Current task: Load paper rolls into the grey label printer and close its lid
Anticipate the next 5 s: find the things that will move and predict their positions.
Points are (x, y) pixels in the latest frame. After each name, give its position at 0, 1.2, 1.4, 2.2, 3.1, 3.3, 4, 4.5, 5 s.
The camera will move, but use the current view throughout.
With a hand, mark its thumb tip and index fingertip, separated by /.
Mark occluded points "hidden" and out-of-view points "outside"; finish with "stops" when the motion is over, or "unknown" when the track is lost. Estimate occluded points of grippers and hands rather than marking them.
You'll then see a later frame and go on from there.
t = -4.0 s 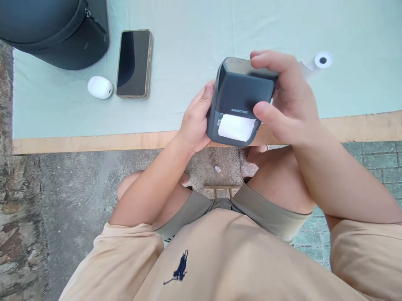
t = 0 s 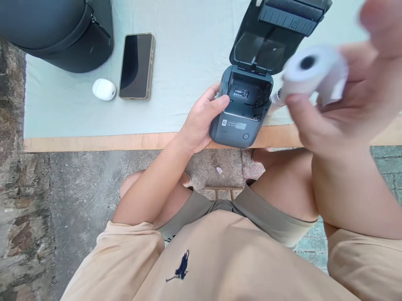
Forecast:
thick paper roll with narrow core: hidden (244, 104) (237, 106) (242, 111) (239, 128) (236, 136) (235, 139) (236, 133) (230, 133)
left hand: (228, 89)/(240, 88) (227, 91)/(235, 89) (237, 103)/(232, 90) (241, 117)/(236, 85) (241, 132)/(214, 62) (229, 99)/(233, 73) (234, 102)/(239, 93) (207, 84)/(235, 90) (204, 75)/(244, 89)

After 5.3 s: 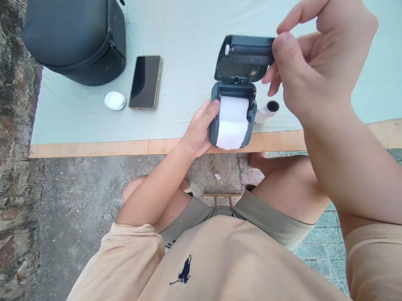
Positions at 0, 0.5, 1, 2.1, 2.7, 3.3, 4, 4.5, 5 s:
thin paper roll with wide black core: (269, 110) (269, 110) (269, 110) (269, 110) (278, 97) (241, 106) (233, 108) (233, 113) (237, 118)
thick paper roll with narrow core: (234, 111) (237, 115) (348, 42) (299, 87) stops
left hand: (219, 102)/(234, 100) (224, 100)/(232, 101) (219, 101)/(230, 101) (213, 96)/(230, 100) (218, 97)/(233, 99) (222, 100)/(229, 101) (223, 99)/(229, 100) (232, 119)/(224, 103) (234, 123)/(224, 97)
right hand: (279, 43)/(274, 43) (240, 116)/(237, 102) (341, 34)/(303, 40) (261, 120)/(266, 93) (275, 102)/(277, 82) (247, 104)/(239, 103) (241, 105)/(244, 110) (237, 119)/(242, 109) (262, 97)/(272, 42)

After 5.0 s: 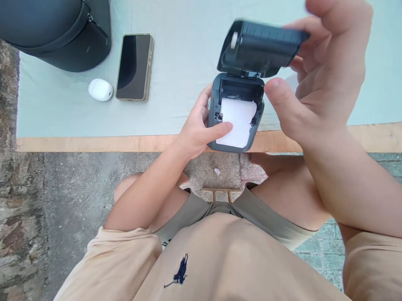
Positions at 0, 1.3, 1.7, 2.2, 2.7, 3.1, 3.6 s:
thin paper roll with wide black core: (238, 114) (231, 139) (234, 141) (234, 137) (233, 139) (242, 110) (242, 110)
left hand: (234, 121)/(224, 87) (229, 115)/(227, 91) (199, 89)/(230, 88) (208, 89)/(229, 98) (202, 84)/(231, 101) (226, 99)/(233, 92) (225, 102)/(239, 93)
right hand: (271, 89)/(294, 5) (243, 121)/(235, 83) (258, 111)/(241, 85) (258, 110)/(241, 76) (243, 143)/(244, 71) (308, 74)/(311, 59) (246, 114)/(244, 93)

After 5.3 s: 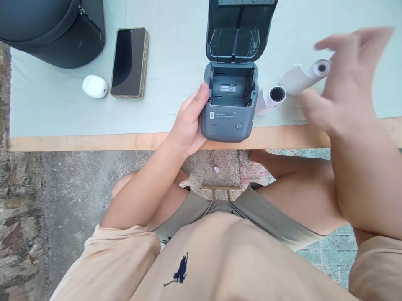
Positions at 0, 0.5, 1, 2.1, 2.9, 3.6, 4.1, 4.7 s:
thick paper roll with narrow core: (317, 71) (331, 58) hidden (235, 94) (221, 106) (227, 109) (232, 109) (232, 103)
left hand: (204, 79)/(235, 83) (205, 82)/(236, 83) (210, 82)/(234, 85) (221, 93)/(227, 85) (232, 111)/(221, 86) (237, 115)/(226, 85) (237, 121)/(228, 83) (233, 114)/(225, 83)
right hand: (296, 97)/(311, 50) (317, 79)/(347, 30) (290, 68)/outside (251, 103)/(248, 89) (241, 110)/(237, 90) (244, 106)/(246, 70) unknown

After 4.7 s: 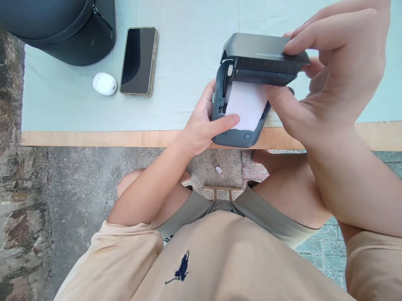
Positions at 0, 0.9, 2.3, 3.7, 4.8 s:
thick paper roll with narrow core: (246, 100) (239, 120) (238, 137) (242, 99) hidden
left hand: (242, 112)/(234, 82) (242, 108)/(231, 78) (230, 94)/(233, 74) (223, 92)/(238, 84) (224, 92)/(236, 87)
right hand: (275, 85)/(276, 60) (242, 103)/(259, 65) (249, 119)/(242, 82) (308, 55)/(289, 58) unknown

